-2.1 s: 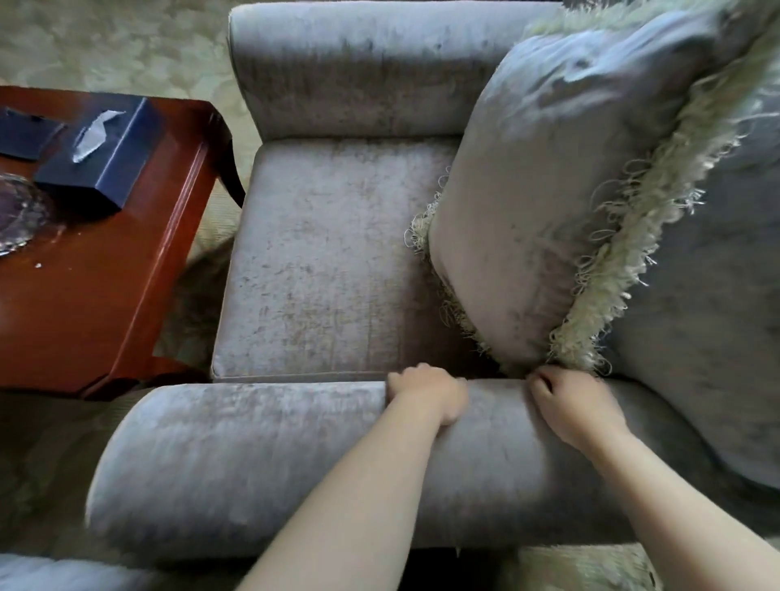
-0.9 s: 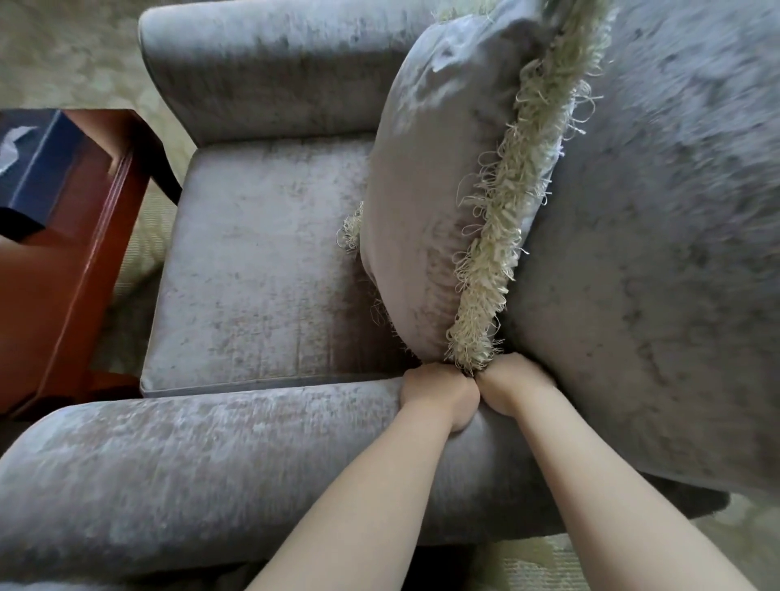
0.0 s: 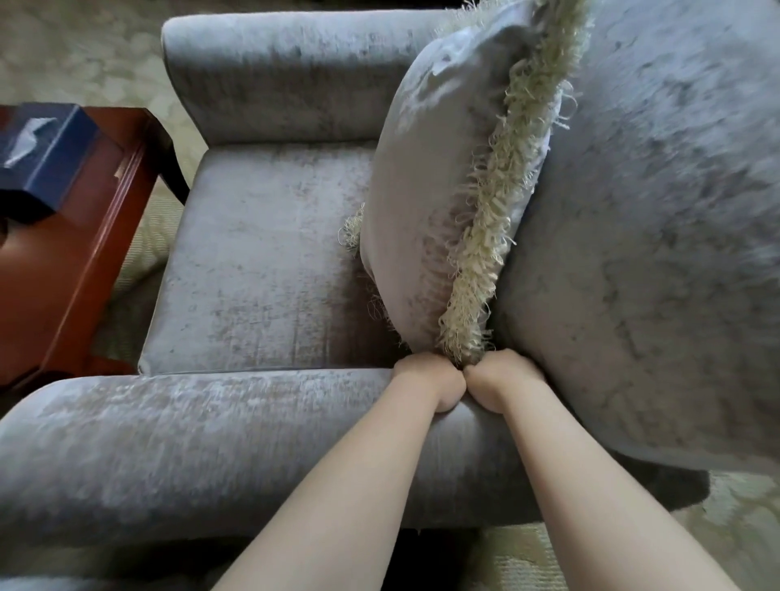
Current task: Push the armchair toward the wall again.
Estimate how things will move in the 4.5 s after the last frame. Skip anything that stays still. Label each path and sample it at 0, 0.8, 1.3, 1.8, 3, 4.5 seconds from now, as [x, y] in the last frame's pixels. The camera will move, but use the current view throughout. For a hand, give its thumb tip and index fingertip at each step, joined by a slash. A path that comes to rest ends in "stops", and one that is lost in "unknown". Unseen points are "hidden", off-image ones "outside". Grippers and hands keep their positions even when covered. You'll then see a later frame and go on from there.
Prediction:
grey velvet armchair: [360, 274] [320, 265] [269, 277] [264, 276] [315, 280] [359, 297]
left hand: [450, 368]/[439, 374] [196, 354]/[181, 360] [100, 377]/[92, 389] [105, 386]/[87, 401] [154, 392]/[137, 389] [453, 379]/[450, 386]
right hand: [468, 365]/[470, 368] [205, 364]/[222, 366] [125, 362]/[160, 375] [128, 377]/[155, 399] [219, 386]/[244, 390] [478, 375]/[480, 385]

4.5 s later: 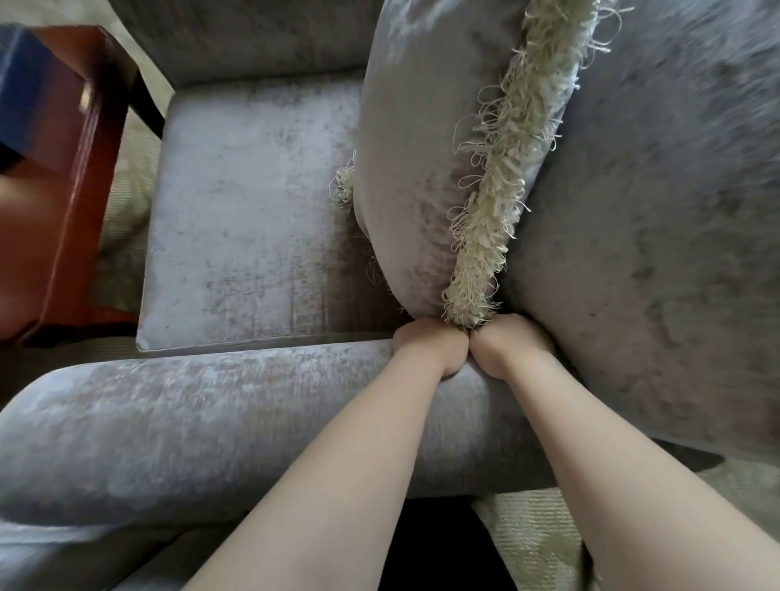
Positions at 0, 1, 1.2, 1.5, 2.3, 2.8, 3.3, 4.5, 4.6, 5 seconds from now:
grey velvet armchair: [347, 244] [351, 247] [359, 247] [366, 241] [367, 229] [363, 240] [353, 261] [344, 270] stops
left hand: [447, 328]/[446, 335] [391, 353]/[386, 347] [234, 342]/[229, 334] [61, 372]/[45, 396] [76, 377]/[72, 403] [61, 412]/[56, 414] [273, 355]/[262, 349] [455, 374]/[451, 370] [454, 370]/[450, 370] [452, 366]/[452, 369]
right hand: [473, 324]/[476, 333] [404, 366]/[415, 360] [235, 350]/[248, 350] [133, 377]/[180, 375] [135, 389]/[188, 389] [134, 394]/[192, 393] [274, 370]/[299, 372] [474, 374]/[478, 377] [475, 366]/[478, 369] [472, 363]/[477, 373]

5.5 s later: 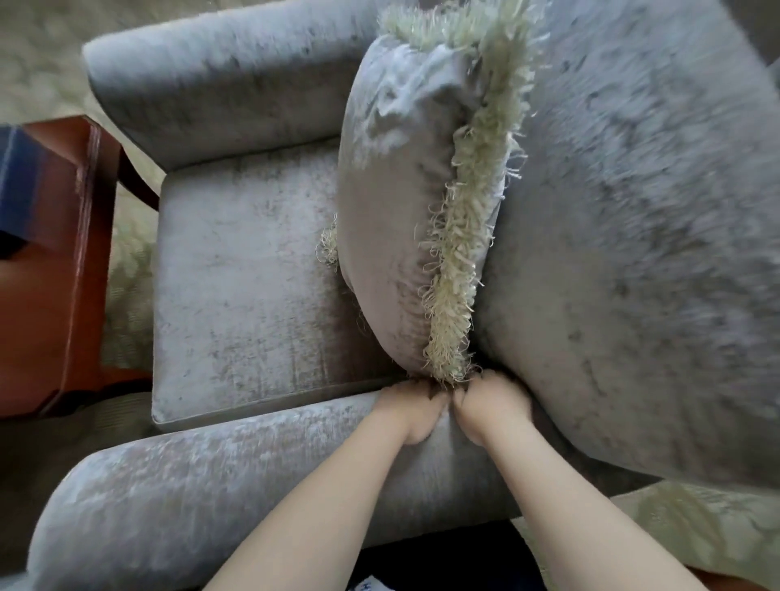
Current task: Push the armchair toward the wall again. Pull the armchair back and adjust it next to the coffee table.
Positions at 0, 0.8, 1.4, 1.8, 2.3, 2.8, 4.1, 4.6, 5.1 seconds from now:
grey velvet armchair: [335, 299] [338, 265] [338, 265] [338, 265] [334, 262] [325, 273] [342, 249] [329, 247] [320, 269]
left hand: [443, 389]/[434, 388] [585, 148]/[510, 145] [644, 164]/[562, 167] [660, 175]/[569, 227] [606, 80]/[556, 164] [560, 78]/[521, 152] [775, 324]/[761, 420] outside outside
right hand: [459, 381]/[471, 376] [613, 96]/[601, 95] [609, 112]/[592, 113] [618, 129]/[568, 130] [597, 35]/[571, 55] [514, 57]/[478, 74] [644, 82]/[589, 107] outside/[764, 478] outside

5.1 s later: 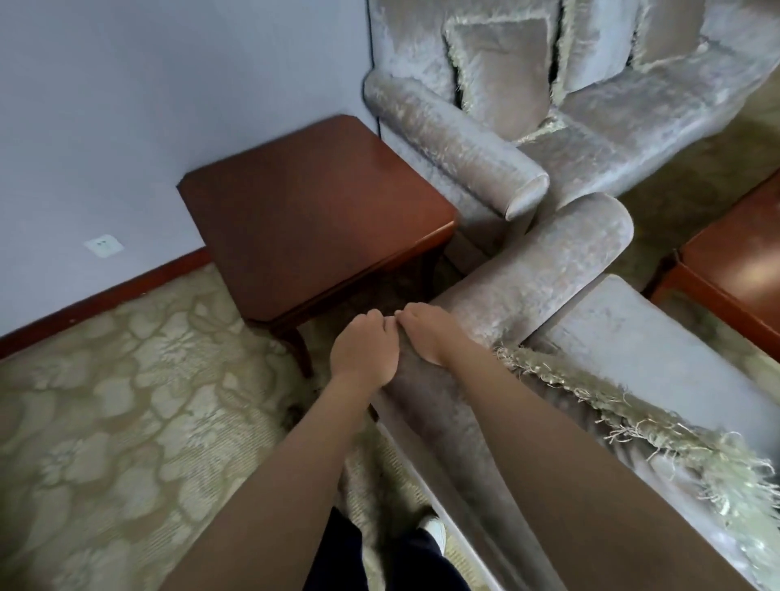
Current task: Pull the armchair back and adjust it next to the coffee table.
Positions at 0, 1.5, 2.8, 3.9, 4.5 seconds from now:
grey velvet armchair: [609, 426] [582, 479] [617, 539] [580, 534] [597, 472]
left hand: [385, 313]/[379, 334] [657, 588]/[636, 534] outside [406, 346]/[364, 320] [379, 324]/[368, 322]
right hand: [402, 310]/[397, 326] outside outside [411, 383]/[431, 376] [383, 319]/[386, 326]

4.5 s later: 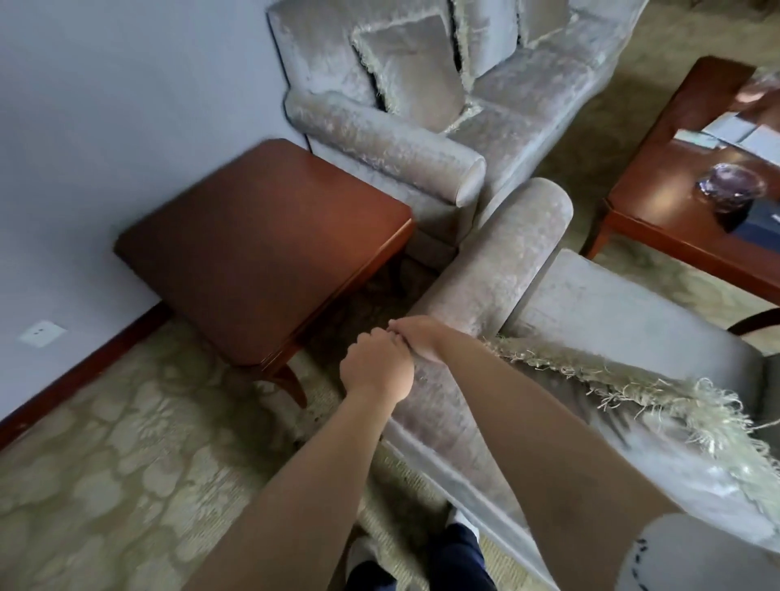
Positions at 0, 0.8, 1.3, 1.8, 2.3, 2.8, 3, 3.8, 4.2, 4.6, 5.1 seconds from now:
grey velvet armchair: [609, 408] [594, 432] [576, 427] [560, 420] [563, 423] [574, 455] [587, 458] [606, 474] [604, 439] [582, 445] [580, 470]
left hand: [393, 334]/[378, 334] [375, 363]/[360, 362] [564, 454]/[545, 424] outside outside outside outside [390, 347]/[370, 361] [367, 352]/[362, 366] [335, 401]/[336, 416] [341, 386]/[329, 392]
right hand: [392, 328]/[393, 333] [380, 349]/[375, 364] [604, 437]/[602, 442] outside outside outside outside [423, 367]/[425, 370] [378, 348]/[377, 363] [353, 400]/[355, 409] [375, 392]/[382, 393]

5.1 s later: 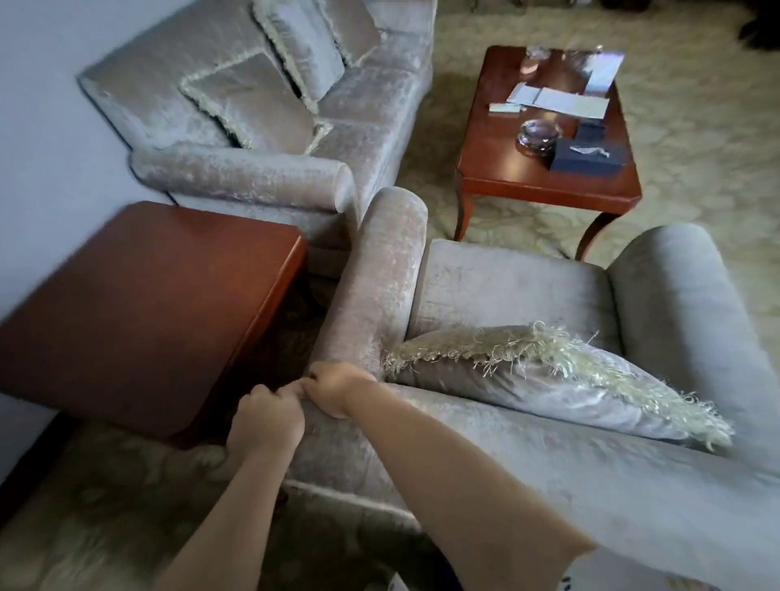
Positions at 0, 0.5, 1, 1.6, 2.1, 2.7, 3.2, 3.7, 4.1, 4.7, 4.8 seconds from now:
grey velvet armchair: [518, 390] [518, 384] [506, 382] [513, 384] [513, 384] [513, 384] [513, 384] [504, 372] [489, 378] [503, 414] [501, 424]
left hand: [273, 386]/[266, 399] [311, 381]/[270, 383] [606, 444]/[574, 436] [604, 442]/[560, 434] [674, 475]/[632, 558] [678, 488]/[649, 571] outside outside outside outside outside
right hand: [307, 378]/[317, 380] [466, 426]/[473, 405] [749, 482]/[736, 483] outside/[770, 481] outside outside/[760, 476] outside/[768, 392] outside outside outside outside

